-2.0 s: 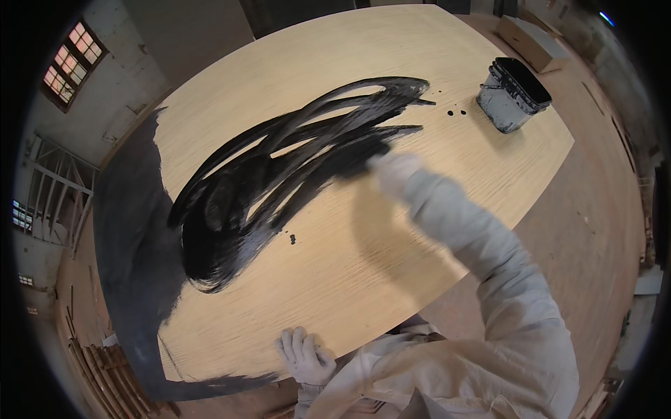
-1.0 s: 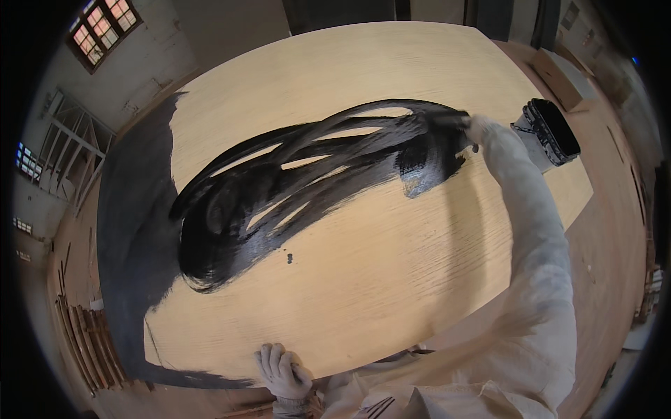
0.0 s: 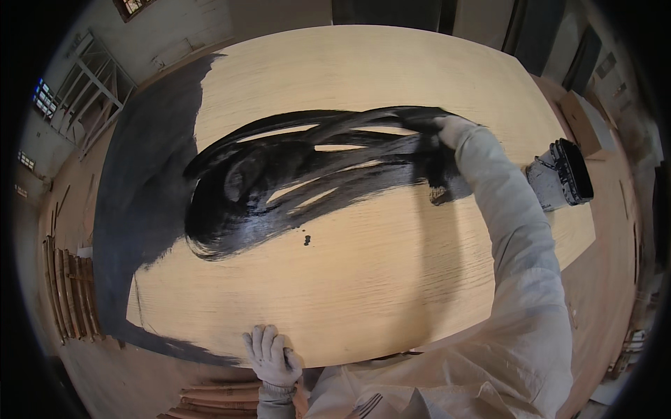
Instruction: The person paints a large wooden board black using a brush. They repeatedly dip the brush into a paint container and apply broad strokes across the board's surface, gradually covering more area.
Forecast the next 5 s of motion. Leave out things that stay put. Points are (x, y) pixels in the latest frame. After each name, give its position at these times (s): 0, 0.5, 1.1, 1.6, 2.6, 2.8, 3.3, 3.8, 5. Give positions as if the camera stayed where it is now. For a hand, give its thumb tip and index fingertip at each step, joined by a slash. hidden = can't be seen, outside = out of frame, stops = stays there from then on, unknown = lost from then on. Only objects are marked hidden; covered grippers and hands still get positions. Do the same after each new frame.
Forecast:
wide black paint brush: (425, 125) (372, 162) (375, 132) (354, 110) (272, 150) (308, 123) (254, 137) (230, 131) (346, 96)
left hand: (290, 353)/(282, 339) (287, 355)/(279, 343) (294, 352)/(286, 337) (294, 351)/(288, 337) (301, 351)/(294, 337) (307, 352)/(300, 336) (315, 347)/(309, 336) (320, 344)/(316, 339) (319, 352)/(320, 338)
right hand: (440, 133)/(432, 125) (398, 169)/(389, 161) (397, 146)/(387, 135) (371, 119)/(363, 110) (296, 154)/(286, 144) (327, 126)/(325, 123) (272, 141)/(271, 136) (248, 128)/(245, 126) (339, 115)/(345, 115)

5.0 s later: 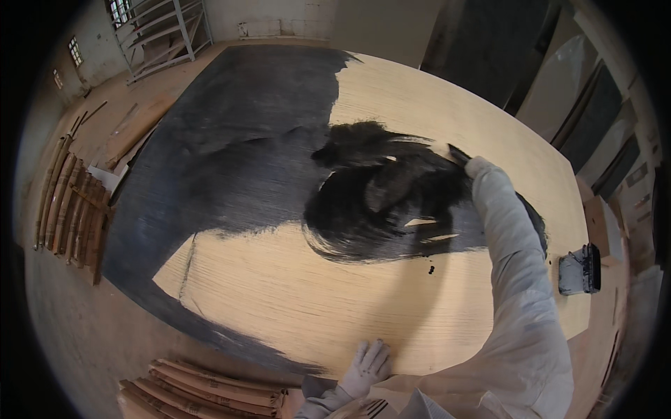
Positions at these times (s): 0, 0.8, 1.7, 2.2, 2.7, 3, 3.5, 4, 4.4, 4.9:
wide black paint brush: (459, 156) (455, 160) (487, 177) (531, 204) (505, 190) (534, 211) (535, 218) (539, 239) (502, 235) (409, 227)
left hand: (381, 370)/(387, 357) (383, 369)/(386, 355) (378, 369)/(384, 357) (372, 361)/(374, 351) (368, 367)/(364, 353) (363, 364)/(364, 352) (356, 364)/(360, 354) (372, 358)/(373, 346) (373, 361)/(377, 348) (392, 364)/(391, 353)
right hand: (449, 170)/(450, 170) (463, 172)/(463, 174) (491, 184)/(488, 185) (537, 216)/(533, 213) (513, 199)/(509, 192) (539, 225)/(536, 219) (539, 227)/(536, 221) (547, 252)/(545, 245) (518, 255)/(514, 238) (427, 255)/(422, 230)

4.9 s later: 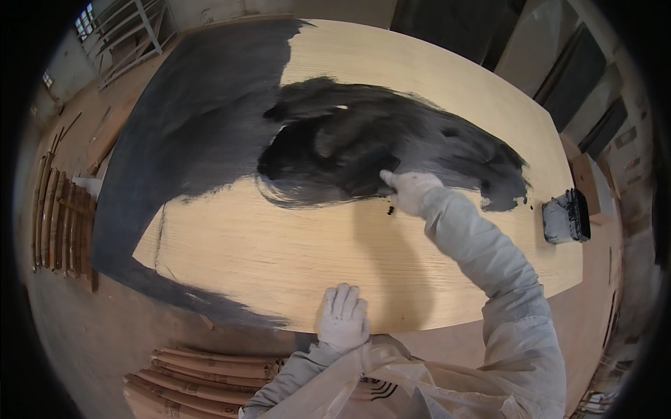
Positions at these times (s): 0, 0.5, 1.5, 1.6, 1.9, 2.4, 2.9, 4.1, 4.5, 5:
wide black paint brush: (373, 172) (422, 189) (351, 119) (350, 117) (291, 156) (308, 151) (325, 147) (254, 181) (365, 198) (415, 186)
left hand: (365, 316)/(362, 303) (377, 325)/(377, 312) (382, 327)/(381, 312) (382, 327)/(381, 312) (380, 326)/(379, 311) (383, 325)/(379, 308) (381, 328)/(383, 312) (373, 357)/(371, 352) (313, 360)/(322, 357) (261, 352)/(261, 352)
right hand: (393, 199)/(388, 175) (444, 210)/(440, 195) (379, 131)/(360, 116) (376, 127)/(358, 113) (331, 155)/(312, 144) (337, 161)/(319, 149) (352, 164)/(336, 149) (262, 217)/(269, 197) (357, 221)/(364, 212) (429, 209)/(426, 191)

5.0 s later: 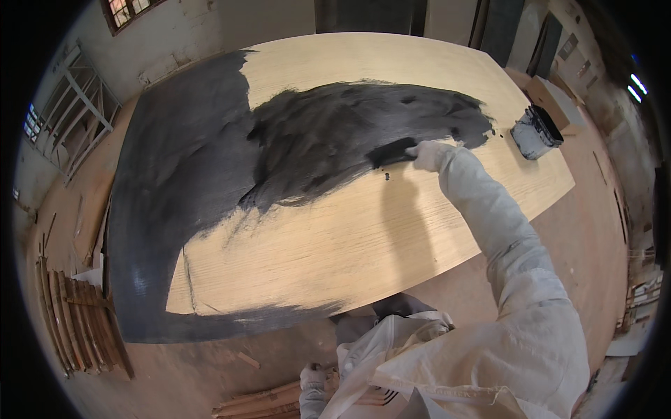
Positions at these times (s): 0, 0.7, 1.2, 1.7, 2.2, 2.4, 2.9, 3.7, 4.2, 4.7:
wide black paint brush: (393, 153) (422, 158) (441, 143) (439, 140) (394, 168) (424, 161) (406, 162) (431, 122) (427, 115) (463, 173)
left hand: (319, 364)/(319, 364) (322, 353)/(323, 354) (330, 350)/(328, 351) (331, 345)/(329, 345) (326, 344)/(324, 347) (323, 342)/(321, 345) (324, 339)/(321, 344) (358, 341)/(357, 345) (410, 355)/(408, 357) (404, 331)/(403, 332)
right hand: (413, 166)/(404, 154) (443, 171)/(439, 163) (453, 156)/(450, 153) (456, 153)/(451, 144) (419, 180)/(410, 175) (434, 175)/(431, 171) (415, 179)/(408, 173) (449, 126)/(448, 125) (439, 116)/(431, 112) (482, 182)/(467, 172)

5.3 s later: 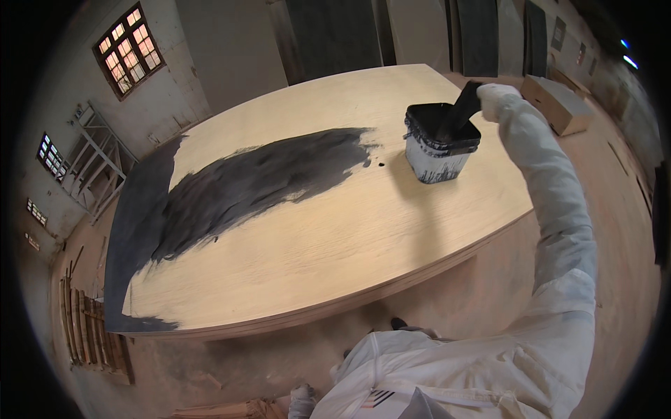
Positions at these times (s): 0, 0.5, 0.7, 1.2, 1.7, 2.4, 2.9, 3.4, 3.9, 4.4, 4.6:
wide black paint brush: (461, 109) (433, 126) (432, 125) (445, 124) (443, 126) (346, 210) (217, 253) (139, 291) (162, 309) (183, 293) (246, 253)
left hand: (306, 380)/(306, 380) (355, 383)/(356, 385) (358, 380)/(359, 382) (358, 392)/(359, 395) (362, 401)/(365, 401) (292, 402)/(295, 402) (250, 373)/(253, 371) (207, 389)/(211, 388) (195, 391)/(198, 392) (207, 385)/(210, 386) (213, 387)/(215, 386)
right hand: (491, 110)/(485, 102) (426, 123)/(416, 121) (413, 131)/(401, 131) (438, 125)/(427, 125) (462, 114)/(451, 112) (369, 221)/(367, 205) (224, 271)/(229, 253) (144, 308)/(149, 296) (164, 333)/(169, 314) (187, 315)/(193, 301) (248, 274)/(255, 257)

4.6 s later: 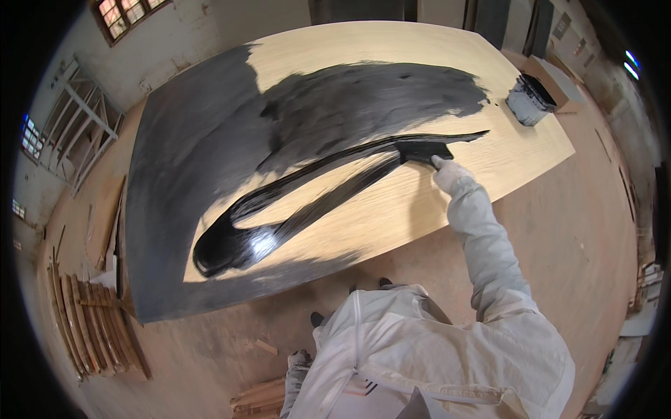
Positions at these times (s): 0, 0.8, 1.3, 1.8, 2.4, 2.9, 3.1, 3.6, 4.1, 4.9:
wide black paint brush: (426, 153) (471, 154) (475, 156) (485, 142) (469, 129) (425, 148) (447, 121) (486, 122) (448, 121) (445, 154)
left hand: (304, 347)/(305, 345) (338, 333)/(339, 335) (353, 344)/(353, 345) (333, 340)/(336, 342) (338, 330)/(339, 332) (337, 337)/(339, 341) (333, 336)/(335, 340) (338, 340)/(339, 342) (343, 346)/(344, 348) (343, 347)/(344, 349)
right hand: (435, 173)/(432, 158) (486, 169)/(478, 160) (493, 162)/(485, 156) (503, 152)/(495, 145) (486, 141)/(476, 131) (450, 152)/(445, 146) (462, 135)/(455, 128) (496, 136)/(492, 129) (470, 125)/(469, 125) (469, 158)/(460, 152)

